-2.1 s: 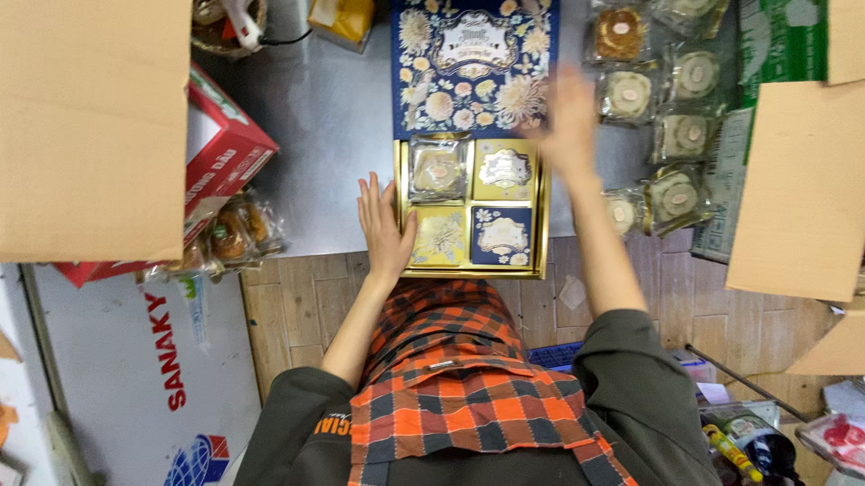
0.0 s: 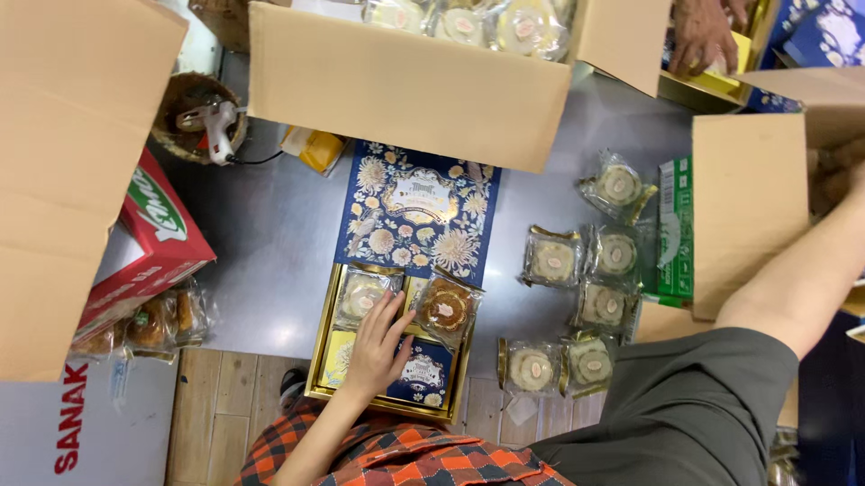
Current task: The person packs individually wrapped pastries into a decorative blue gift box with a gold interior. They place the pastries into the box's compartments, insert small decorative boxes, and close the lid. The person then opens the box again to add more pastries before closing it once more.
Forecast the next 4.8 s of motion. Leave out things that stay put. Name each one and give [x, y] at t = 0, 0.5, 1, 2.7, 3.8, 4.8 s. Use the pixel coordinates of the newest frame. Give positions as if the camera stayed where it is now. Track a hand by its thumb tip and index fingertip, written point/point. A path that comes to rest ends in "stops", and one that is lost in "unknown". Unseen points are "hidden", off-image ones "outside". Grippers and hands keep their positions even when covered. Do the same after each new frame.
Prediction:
wrapped brown mooncake with green label: hidden hidden [596, 231] [398, 349] stops
wrapped brown mooncake with green label: hidden hidden [586, 215] [556, 290] stops
wrapped brown mooncake with pink and yellow label: hidden hidden hidden hidden [195, 384] [450, 378]
left hand: [410, 336]/[412, 310] [413, 331]/[413, 306] [397, 343]/[394, 282] [345, 359]/[330, 325] [84, 393]/[179, 377] [408, 390]/[409, 332]

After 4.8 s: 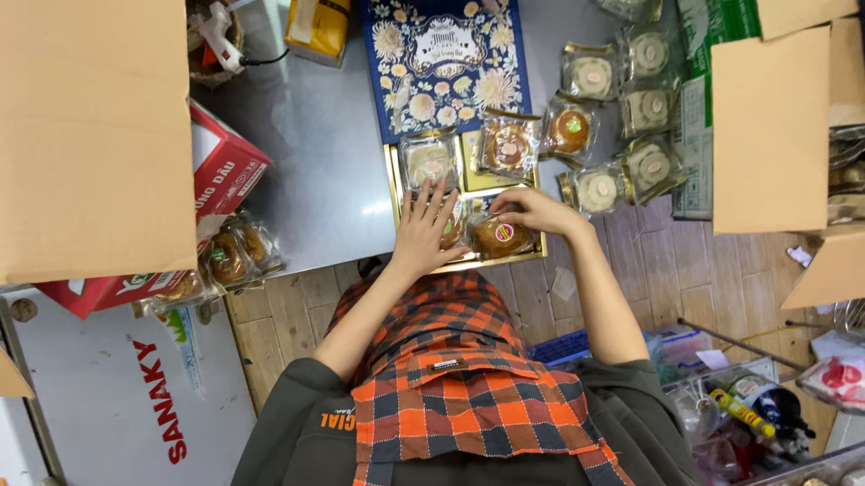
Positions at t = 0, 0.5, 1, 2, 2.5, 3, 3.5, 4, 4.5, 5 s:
wrapped brown mooncake with pale pink label: [508, 146] [516, 135] [523, 155] stops
wrapped brown mooncake with pink and yellow label: [503, 234] [532, 215] stops
pair of wrapped brown mooncakes with green labels: hidden hidden hidden hidden hidden hidden hidden hidden outside [751, 183]
right hand: [503, 220]/[498, 211] [488, 204]/[490, 164] [521, 202]/[527, 171] outside outside outside outside outside outside [768, 229]/[785, 222]

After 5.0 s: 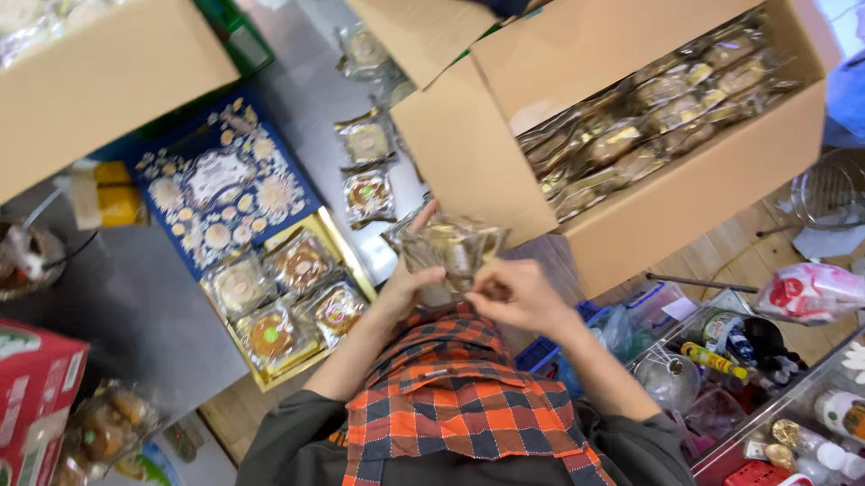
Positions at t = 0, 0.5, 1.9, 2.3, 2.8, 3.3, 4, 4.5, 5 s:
gold gift box tray: [289, 298] [289, 298] [289, 298] [289, 298] [289, 298] [289, 298] [297, 299] [290, 311] [274, 323]
blue floral gift box lid: [223, 182] [223, 182] [223, 182] [223, 182] [223, 182] [223, 182] [223, 182] [225, 193] [211, 205]
wrapped white mooncake: [241, 286] [241, 286] [241, 286] [241, 286] [192, 319] [137, 342] stops
wrapped brown mooncake with pale pink label: [301, 262] [301, 262] [301, 262] [301, 262] [310, 246] [293, 261] [280, 272] [208, 323] [208, 323]
pair of wrapped brown mooncakes with green labels: [449, 254] [336, 132] [294, 105] stops
left hand: [433, 271]/[430, 207] [339, 151]/[321, 110] [408, 192]/[389, 159] [242, 313]/[216, 297] [181, 333]/[189, 324] [234, 311]/[229, 304] [234, 298]/[216, 285] [230, 295]/[216, 290] [233, 304]/[216, 294]
right hand: [474, 294]/[486, 283] [408, 346]/[397, 320] [404, 293]/[402, 272] [330, 281]/[340, 239] [333, 242]/[342, 220] [262, 367]/[261, 325] [346, 220]/[344, 202] [347, 197]/[352, 189] [342, 224]/[338, 200]

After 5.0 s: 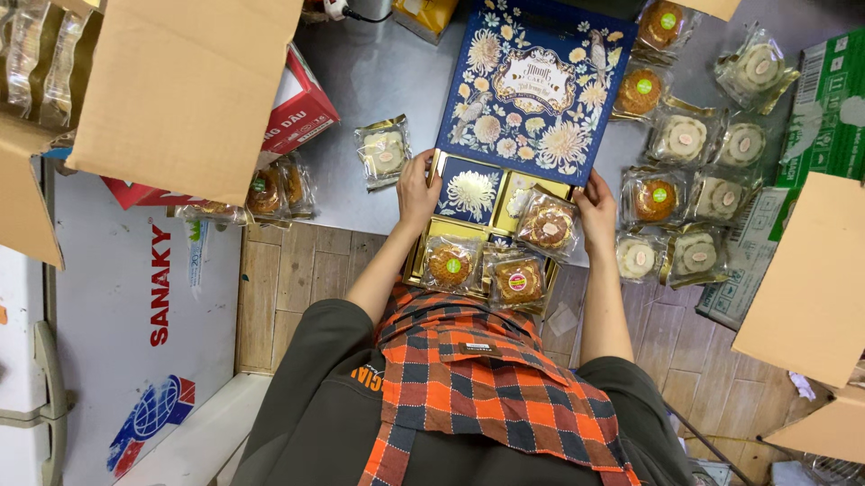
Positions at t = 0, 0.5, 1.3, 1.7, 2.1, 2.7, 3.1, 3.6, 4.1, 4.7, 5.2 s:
small blue chrysanthemum box: [469, 192] [469, 192] [480, 189] [479, 191] [480, 190] [477, 190] [483, 195] [511, 213] [509, 243] [467, 275] [356, 283]
left hand: [435, 174]/[432, 154] [472, 214]/[501, 162] [480, 217]/[513, 162] [483, 220]/[513, 177] [484, 221]/[511, 177] [485, 221]/[511, 174] [476, 222]/[496, 184] [473, 183]/[473, 140] [457, 231]/[469, 181] [447, 244]/[453, 208] [349, 272]/[354, 252]
right hand: [577, 191]/[588, 168] [520, 198]/[524, 169] [507, 198]/[529, 153] [504, 223]/[529, 151] [508, 218]/[530, 154] [509, 213]/[529, 159] [521, 171]/[537, 150] [518, 240]/[548, 196] [527, 257]/[542, 218] [534, 242]/[491, 209] [455, 262]/[425, 237]

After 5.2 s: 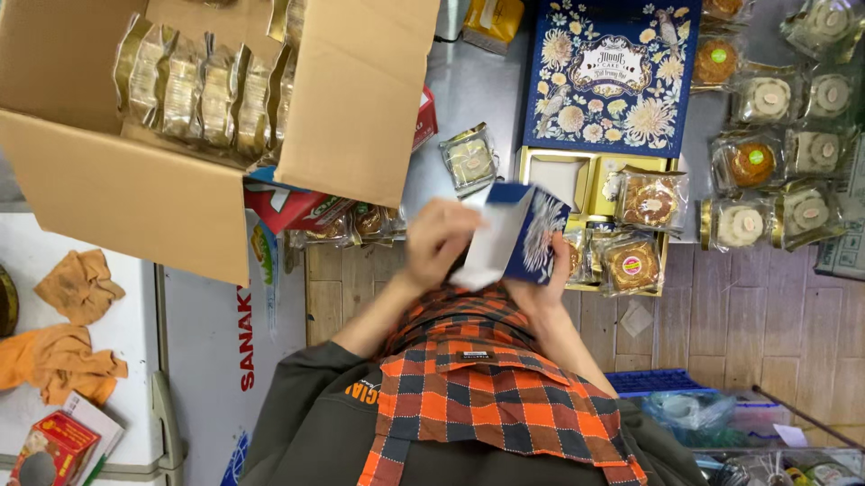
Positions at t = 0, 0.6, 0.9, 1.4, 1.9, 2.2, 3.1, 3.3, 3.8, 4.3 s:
wrapped white mooncake: [469, 159] [469, 159] [458, 144] [523, 178] [551, 168] [509, 178] hidden hidden hidden hidden
wrapped brown mooncake with pale pink label: [651, 201] [651, 201] [651, 201] [651, 201] [651, 201] [651, 201] [651, 201] [651, 201] [651, 201] [631, 191]
small blue chrysanthemum box: [524, 235] [537, 258] [599, 203] [573, 187] [573, 182] [542, 212] [540, 239] [543, 240] [553, 217] [561, 176]
left hand: [485, 244]/[487, 224] [488, 207]/[495, 191] [448, 151]/[435, 164] [503, 199]/[487, 208] [525, 209]/[521, 172] [530, 221]/[497, 175] [521, 206]/[523, 194] [526, 215]/[528, 202] [550, 249]/[546, 181] [547, 214]/[581, 152]
right hand: [559, 233]/[521, 217] [565, 243]/[534, 235] [632, 204]/[592, 193] [602, 183]/[570, 169] [588, 195]/[559, 172] [576, 225]/[571, 168] [548, 227]/[557, 169] [555, 214]/[560, 169] [562, 184]/[560, 175] [653, 195]/[657, 176]

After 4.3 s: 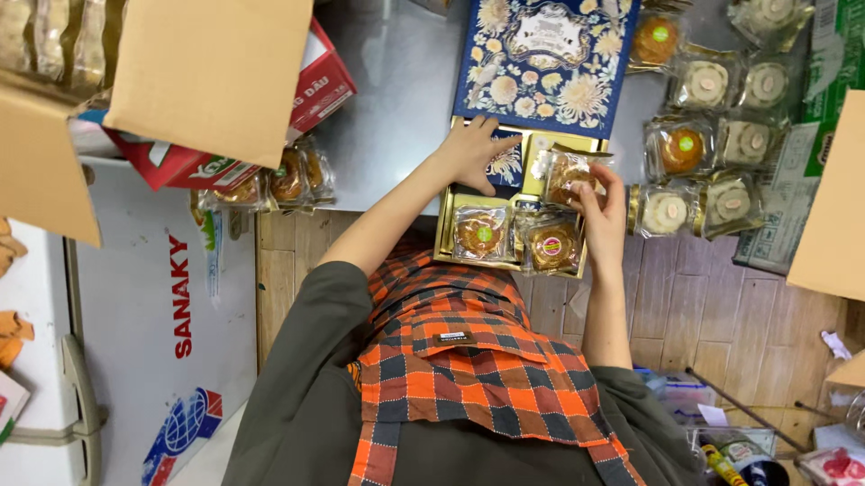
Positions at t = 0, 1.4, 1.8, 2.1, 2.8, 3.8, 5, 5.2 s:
wrapped brown mooncake with pale pink label: [573, 180] [568, 168] [631, 211] [608, 220] [601, 214] [547, 58] stops
left hand: [487, 198]/[523, 136] [506, 200]/[524, 148] [556, 200]/[571, 145] [569, 193]/[579, 136] [547, 208]/[587, 144] [546, 210]/[583, 167] [542, 208]/[578, 161] [544, 209]/[577, 162]
right hand: [585, 185]/[592, 166] [544, 183]/[599, 147] [650, 207]/[657, 183] [628, 221]/[632, 191] [610, 212]/[628, 189] [577, 201]/[604, 161] [575, 203]/[586, 147] [575, 200]/[581, 149]

